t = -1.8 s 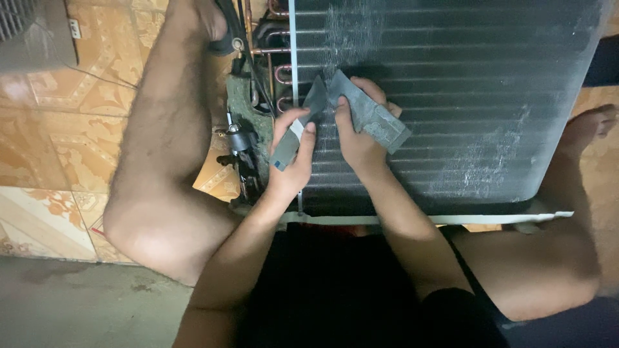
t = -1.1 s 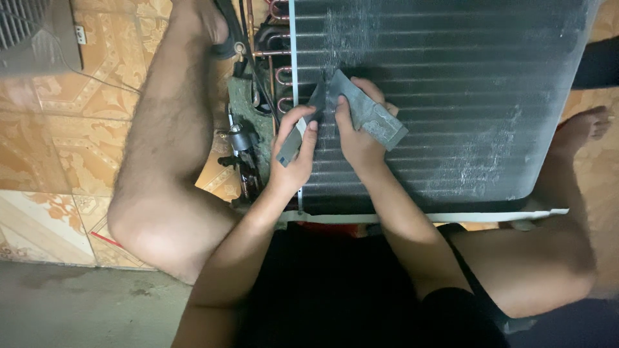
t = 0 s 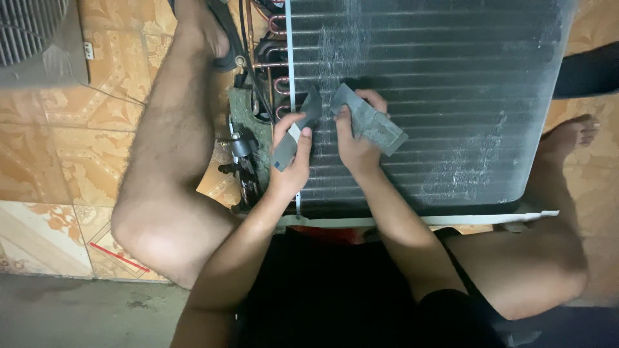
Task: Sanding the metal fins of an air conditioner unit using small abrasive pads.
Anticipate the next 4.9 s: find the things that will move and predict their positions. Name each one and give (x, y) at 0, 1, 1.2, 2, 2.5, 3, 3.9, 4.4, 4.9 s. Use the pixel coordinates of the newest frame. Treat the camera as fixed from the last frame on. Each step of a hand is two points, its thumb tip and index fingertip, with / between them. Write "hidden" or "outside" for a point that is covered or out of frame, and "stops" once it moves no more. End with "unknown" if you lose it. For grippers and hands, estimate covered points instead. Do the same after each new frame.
gray pad with white band and blue mark: (296, 131) (304, 135) (304, 134) (303, 135) (308, 139) (305, 137) (315, 158) (312, 139) (278, 105)
plain gray rectangular pad: (368, 119) (369, 122) (369, 121) (364, 123) (361, 123) (356, 118) (377, 120) (385, 115) (401, 88)
left hand: (306, 132)/(304, 118) (312, 136)/(311, 114) (312, 138)/(312, 116) (313, 137)/(314, 118) (316, 138)/(319, 119) (314, 138)/(318, 119) (325, 157)/(327, 141) (325, 144)/(320, 129) (292, 109)/(281, 91)
right hand: (343, 105)/(357, 93) (348, 110)/(358, 97) (346, 111)/(357, 99) (341, 111)/(351, 98) (336, 109)/(342, 98) (335, 108)/(340, 93) (345, 112)/(377, 97) (360, 108)/(382, 90) (385, 79)/(395, 64)

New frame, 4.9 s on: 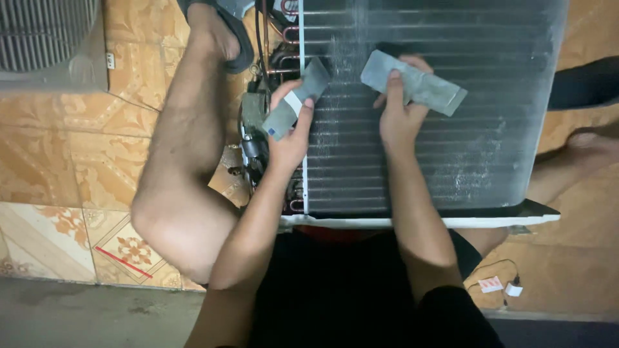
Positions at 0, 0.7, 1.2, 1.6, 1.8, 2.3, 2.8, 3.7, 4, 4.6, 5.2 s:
gray pad with white band and blue mark: (295, 100) (300, 91) (304, 96) (310, 101) (311, 102) (302, 121) (438, 177) (446, 185) (453, 189) (455, 222) (411, 250)
plain gray rectangular pad: (413, 83) (384, 70) (381, 77) (413, 84) (492, 113) (544, 214) (532, 194) (525, 185) (519, 207) (516, 225) (498, 222)
left hand: (308, 103)/(298, 86) (312, 94)/(304, 72) (317, 101)/(311, 80) (321, 107)/(317, 86) (322, 108)/(320, 87) (323, 119)/(315, 103) (444, 185)/(450, 175) (451, 200)/(463, 179) (464, 205)/(464, 191) (470, 237)/(464, 222) (422, 263)/(421, 241)
right hand: (397, 75)/(407, 60) (362, 68)/(387, 35) (362, 74)/(375, 48) (397, 84)/(414, 66) (473, 108)/(500, 93) (534, 201)/(558, 196) (523, 188)/(528, 175) (499, 178)/(518, 166) (499, 193)/(517, 186) (521, 213)/(503, 205) (496, 207)/(490, 198)

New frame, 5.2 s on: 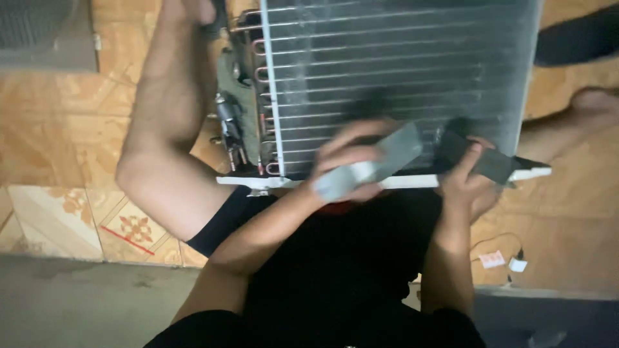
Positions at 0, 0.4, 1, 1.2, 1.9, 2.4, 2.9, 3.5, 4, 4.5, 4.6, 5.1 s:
gray pad with white band and blue mark: (368, 166) outside (250, 104) (252, 104) (253, 108) (254, 109) (241, 108) (251, 114) (244, 112) (258, 99) stops
plain gray rectangular pad: (476, 158) (472, 155) (320, 93) (322, 94) (315, 99) (314, 104) (325, 103) (321, 104) (326, 97) (325, 90) (325, 91) (322, 97)
left hand: (380, 181)/(376, 155) outside (264, 116)/(261, 79) (265, 100)/(272, 88) (262, 97)/(270, 91) (266, 101)/(272, 96) (259, 101)/(262, 96) (263, 117)/(266, 113) (244, 98)/(247, 103) (266, 96)/(269, 99) (263, 94)/(266, 96) (267, 90)/(272, 82)
right hand: (473, 140)/(468, 134) (469, 143)/(467, 136) (300, 88)/(306, 76) (303, 89)/(308, 81) (300, 92)/(303, 85) (299, 97)/(302, 90) (302, 101)/(306, 91) (304, 98)/(310, 89) (309, 91)/(315, 79) (307, 87)/(313, 76) (308, 86)/(313, 75) (307, 91)/(311, 82)

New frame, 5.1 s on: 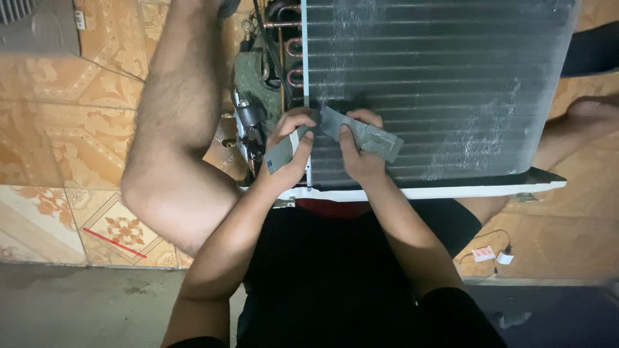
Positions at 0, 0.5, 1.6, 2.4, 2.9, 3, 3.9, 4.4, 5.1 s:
gray pad with white band and blue mark: (293, 143) (285, 141) (299, 132) (302, 131) (284, 123) (289, 129) (294, 139) (264, 123) (293, 132)
plain gray rectangular pad: (361, 134) (366, 135) (375, 123) (366, 134) (370, 133) (364, 134) (356, 137) (370, 134) (364, 132)
left hand: (306, 131)/(313, 122) (302, 134)/(307, 128) (315, 135)/(311, 112) (315, 129)/(322, 105) (297, 121)/(299, 97) (301, 128)/(306, 103) (307, 136)/(316, 114) (282, 124)/(280, 102) (308, 132)/(318, 111)
right hand: (344, 127)/(349, 118) (349, 129)/(354, 118) (356, 117)/(370, 102) (343, 119)/(349, 105) (346, 118)/(351, 105) (342, 121)/(348, 108) (331, 130)/(344, 110) (341, 123)/(354, 102) (345, 121)/(346, 105)

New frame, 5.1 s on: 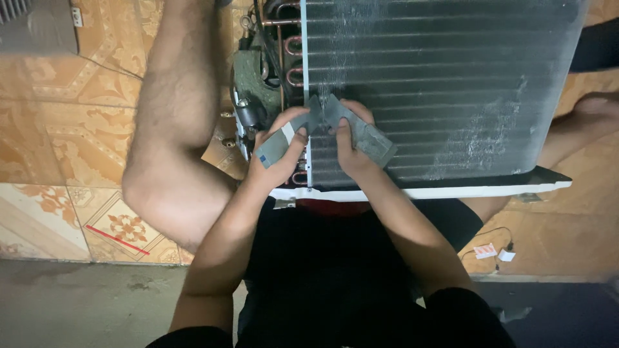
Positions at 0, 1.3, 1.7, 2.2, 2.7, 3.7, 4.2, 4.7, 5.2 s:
gray pad with white band and blue mark: (288, 131) (284, 139) (286, 140) (279, 95) (294, 75) (299, 79) (301, 76) (302, 81) (301, 75)
plain gray rectangular pad: (361, 131) (366, 132) (376, 124) (402, 49) (391, 55) (386, 56) stops
left hand: (303, 131)/(313, 110) (298, 138)/(304, 129) (296, 137)/(305, 122) (295, 91)/(299, 67) (308, 77)/(314, 54) (311, 81)/(319, 61) stops
right hand: (341, 120)/(342, 103) (354, 121)/(351, 105) (362, 114)/(365, 98) (373, 44)/(397, 13) (364, 47)/(371, 27) (362, 49)/(363, 31) (362, 51)/(360, 34) (361, 57)/(357, 38) (360, 52)/(360, 35)

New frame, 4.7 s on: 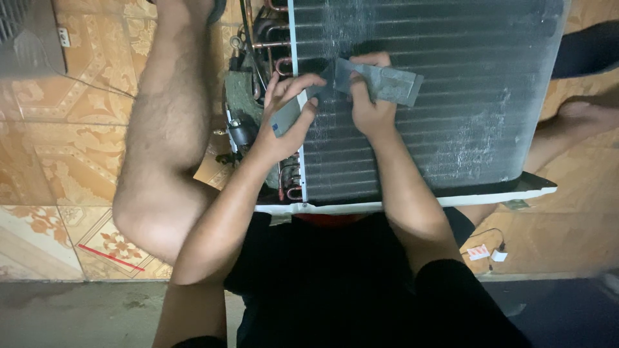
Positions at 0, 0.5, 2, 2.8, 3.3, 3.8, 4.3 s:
gray pad with white band and blue mark: (301, 102) (300, 97) (291, 88) (293, 90) (283, 88) (284, 86) (287, 91)
left hand: (312, 105)/(323, 85) (310, 103)/(320, 87) (302, 91)/(310, 70) (304, 93)/(313, 75) (296, 93)/(305, 77) (297, 89)/(301, 72) (299, 97)/(304, 79)
right hand: (357, 80)/(353, 63) (356, 75)/(356, 60) (352, 74)/(356, 55) stops

